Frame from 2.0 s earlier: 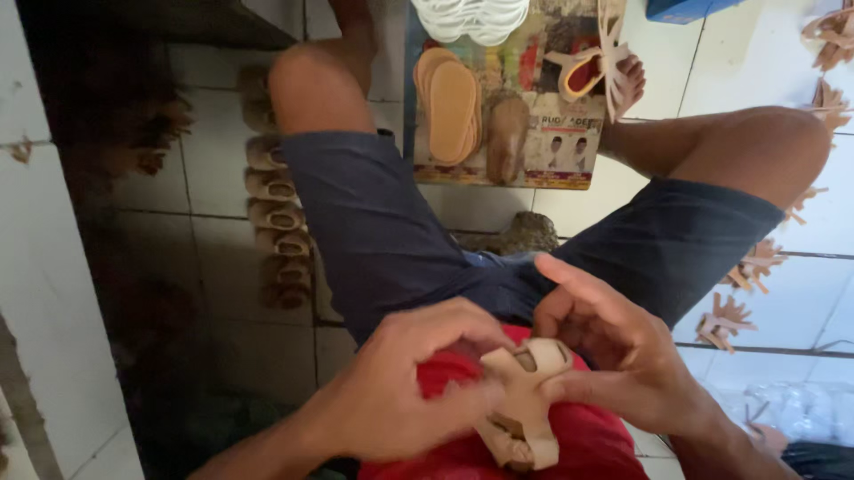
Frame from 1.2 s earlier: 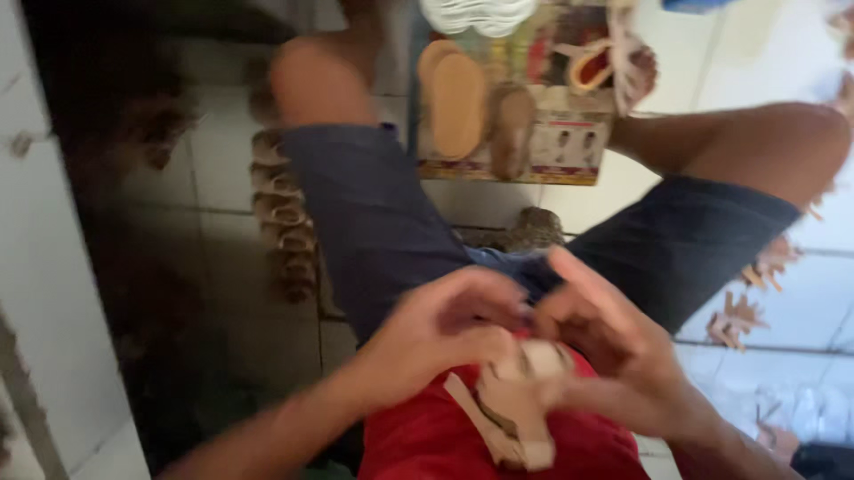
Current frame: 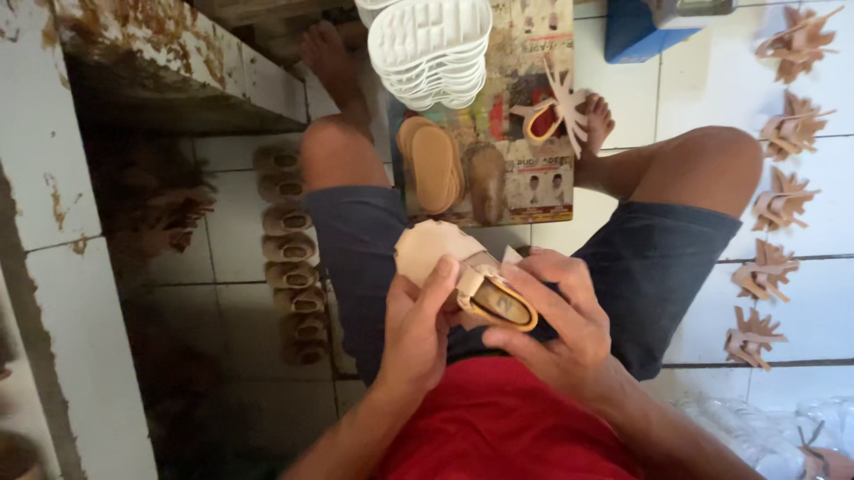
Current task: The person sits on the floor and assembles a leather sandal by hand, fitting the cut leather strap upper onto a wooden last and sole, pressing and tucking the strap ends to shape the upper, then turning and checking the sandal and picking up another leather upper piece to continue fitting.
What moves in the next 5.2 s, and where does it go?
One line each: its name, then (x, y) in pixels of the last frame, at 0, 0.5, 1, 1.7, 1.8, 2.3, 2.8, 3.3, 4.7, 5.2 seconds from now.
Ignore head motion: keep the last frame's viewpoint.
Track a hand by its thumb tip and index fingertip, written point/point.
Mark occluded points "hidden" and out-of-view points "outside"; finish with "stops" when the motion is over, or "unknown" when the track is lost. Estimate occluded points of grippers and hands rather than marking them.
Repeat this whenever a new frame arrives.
beige leather sandal on a last: (460, 271) (467, 267) (468, 278) (500, 217) (510, 190) (503, 179) (389, 234) (395, 236) (394, 239) (413, 260)
left hand: (445, 262)/(461, 250) (457, 268)/(449, 238) (495, 327)/(474, 259) (517, 265)/(483, 226) (521, 235)/(496, 216) (466, 228)/(453, 200) (388, 236)/(380, 220) (390, 232)/(385, 222) (396, 246)/(393, 232) (411, 287)/(395, 250)
right hand: (482, 334)/(509, 268) (505, 310)/(524, 261) (511, 324)/(520, 279) (547, 245)/(548, 211) (570, 219)/(549, 194) (517, 240)/(529, 220) (392, 226)/(390, 214) (399, 217)/(386, 200) (394, 235)/(392, 222) (412, 279)/(407, 213)

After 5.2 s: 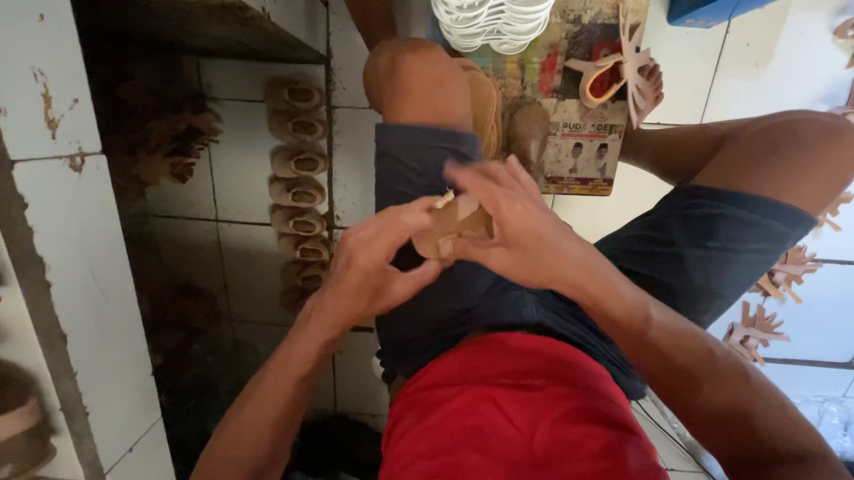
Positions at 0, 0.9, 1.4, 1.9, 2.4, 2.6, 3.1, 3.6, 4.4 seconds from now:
beige leather sandal on a last: (451, 229) (455, 230) (496, 181) (499, 176) (493, 209) (492, 211) (461, 190) (458, 196) (476, 141)
left hand: (445, 259)/(435, 216) (442, 264)/(425, 251) (427, 236)/(478, 228) (441, 226)/(519, 219) (450, 221)/(509, 214) (442, 224)/(498, 217) (448, 221)/(425, 204) (446, 228)/(426, 211) (464, 199)/(410, 182)
right hand: (446, 250)/(449, 176) (441, 211)/(425, 181) (472, 121)/(460, 121) (460, 120)/(457, 137) (468, 155)/(488, 114) (471, 166)/(488, 123) (463, 183)/(442, 138) (449, 180)/(443, 165) (540, 180)/(577, 107)

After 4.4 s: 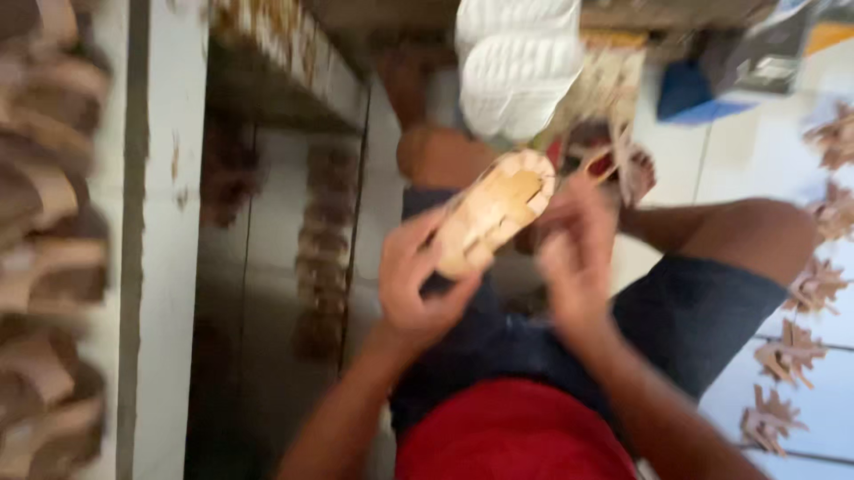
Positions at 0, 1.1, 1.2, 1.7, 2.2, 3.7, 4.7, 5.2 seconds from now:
beige leather sandal on a last: (494, 211) (520, 196) (490, 201) (491, 208) (512, 213) (531, 374) (535, 377) (537, 382)
left hand: (481, 256)/(441, 238) (483, 207)/(466, 147) (461, 179)/(484, 148) (457, 183)/(501, 177) (487, 217)/(476, 176) (532, 354)/(537, 353) (525, 359)/(533, 361) (532, 364)/(535, 360)
right hand: (545, 246)/(574, 191) (559, 269)/(584, 191) (574, 265)/(589, 189) (543, 260)/(546, 227) (516, 270)/(558, 196) (555, 357)/(534, 324) (551, 360)/(539, 338) (555, 372)/(542, 348)

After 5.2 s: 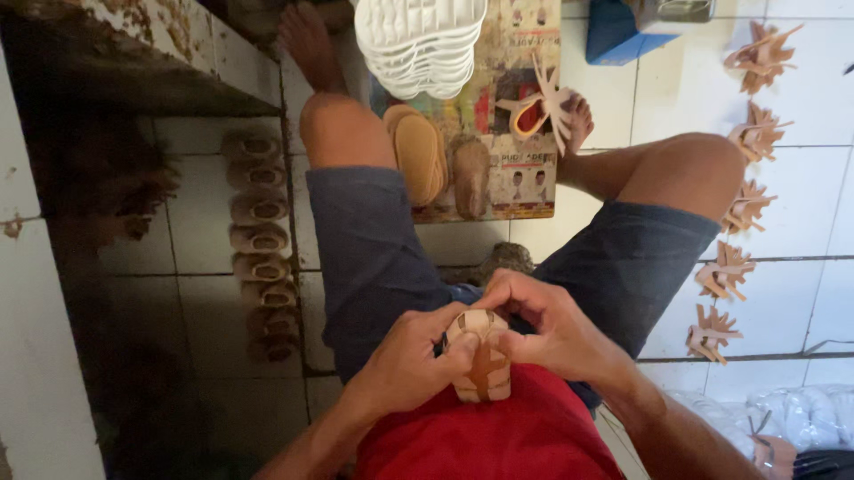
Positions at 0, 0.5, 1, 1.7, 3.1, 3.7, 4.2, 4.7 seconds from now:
beige leather sandal on a last: (480, 355) (484, 353) (423, 321) (274, 294) hidden hidden hidden hidden
wooden shoe last: (470, 176) (470, 176) (470, 176) (470, 176) (466, 170) (481, 165) (496, 180) (479, 145)
tan insole: (416, 159) (416, 159) (416, 159) (416, 159) (416, 159) (414, 134) (400, 127) (434, 131)
left hand: (471, 338)/(476, 332) (491, 348)/(480, 338) (399, 316)/(433, 262) (255, 296)/(253, 262) (334, 202)/(309, 178) (454, 114)/(391, 83) (421, 95)/(404, 92) (464, 186)/(428, 127)
right hand: (498, 341)/(482, 318) (500, 345)/(493, 326) (500, 274)/(479, 235) (429, 270)/(418, 252) (439, 194)/(469, 154) (471, 153)/(489, 151) (534, 173)/(496, 150) (481, 199)/(508, 135)

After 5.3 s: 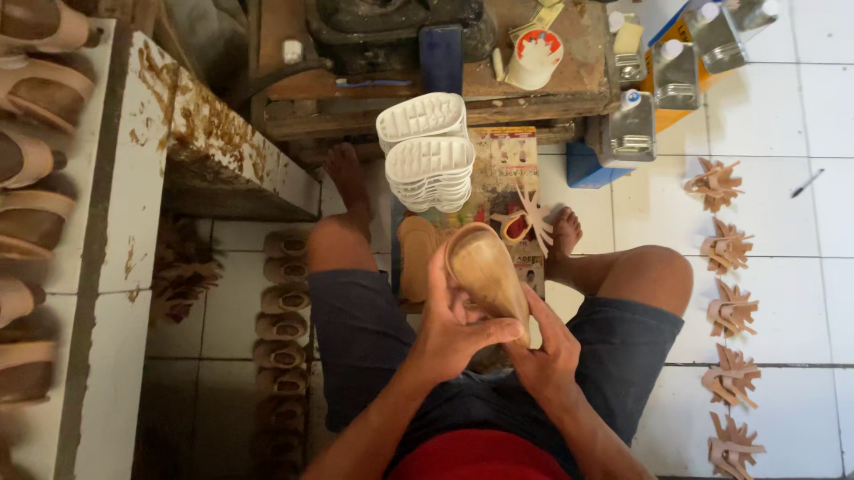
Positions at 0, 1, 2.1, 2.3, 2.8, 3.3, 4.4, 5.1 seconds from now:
wooden shoe last: (488, 277) (426, 287) (477, 293) (436, 271) (467, 348) (462, 325) (463, 409) outside
tan insole: (460, 253) (405, 272) (461, 274) (425, 272) hidden hidden hidden hidden
beige leather strap upper: (526, 220) hidden (562, 339) (527, 289) (465, 299) (461, 293) (476, 381) (480, 476)
left hand: (514, 328)/(462, 237) (439, 321)/(392, 249) (495, 342)/(442, 252) (451, 296)/(407, 233) (452, 312)/(433, 272) (475, 339)/(453, 281) (483, 422)/(469, 336) outside/(473, 408)
right hand: (503, 325)/(528, 288) (478, 305)/(487, 266) (495, 330)/(518, 295) (530, 305)/(536, 297) (482, 351)/(493, 336) (468, 342)/(485, 341) (487, 378)/(488, 373) (485, 465)/(475, 427)

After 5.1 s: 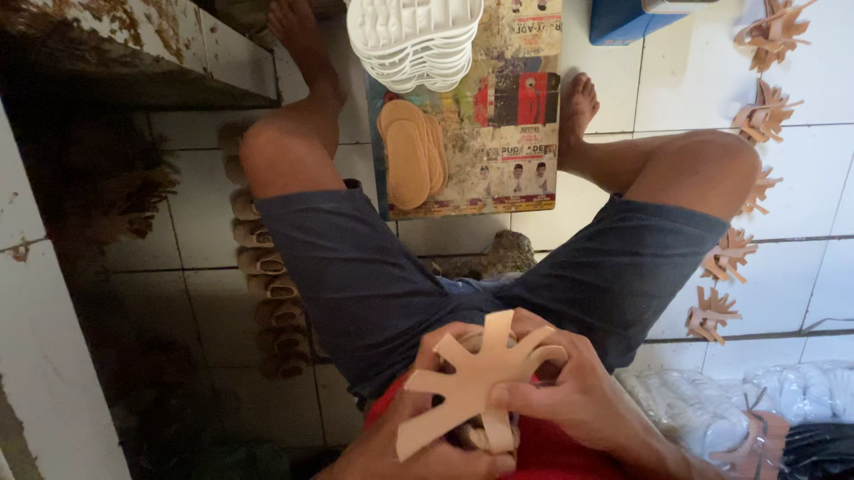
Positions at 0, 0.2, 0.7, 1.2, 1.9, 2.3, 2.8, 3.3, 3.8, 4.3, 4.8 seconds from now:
wooden shoe last: (478, 429) (470, 429) (496, 439) (496, 437) (494, 447) (494, 444) (492, 447) (484, 452) (467, 426) (460, 426) (448, 434)
tan insole: hidden hidden hidden hidden hidden hidden hidden hidden (435, 354) (421, 357) (443, 407)
beige leather strap upper: (483, 379) (477, 377) (485, 367) (485, 366) (484, 371) (484, 371) (482, 369) (469, 382) (440, 395) (433, 400) (446, 448)
left hand: (498, 457)/(480, 334) (496, 458)/(479, 336) (477, 382)/(474, 340) (480, 387)/(474, 345) (478, 394)/(471, 348) (479, 393)/(474, 346) (479, 394)/(472, 345) (464, 404)/(453, 356) (432, 411)/(418, 354) (417, 418)/(408, 358) (435, 457)/(428, 383)
right hand: (495, 396)/(483, 354) (486, 390)/(482, 357) (499, 388)/(482, 347) (498, 385)/(488, 353) (496, 392)/(478, 345) (496, 391)/(476, 344) (492, 393)/(469, 342) (491, 404)/(473, 331) (485, 387)/(468, 381) (483, 385)/(467, 390) (479, 428)/(401, 360)

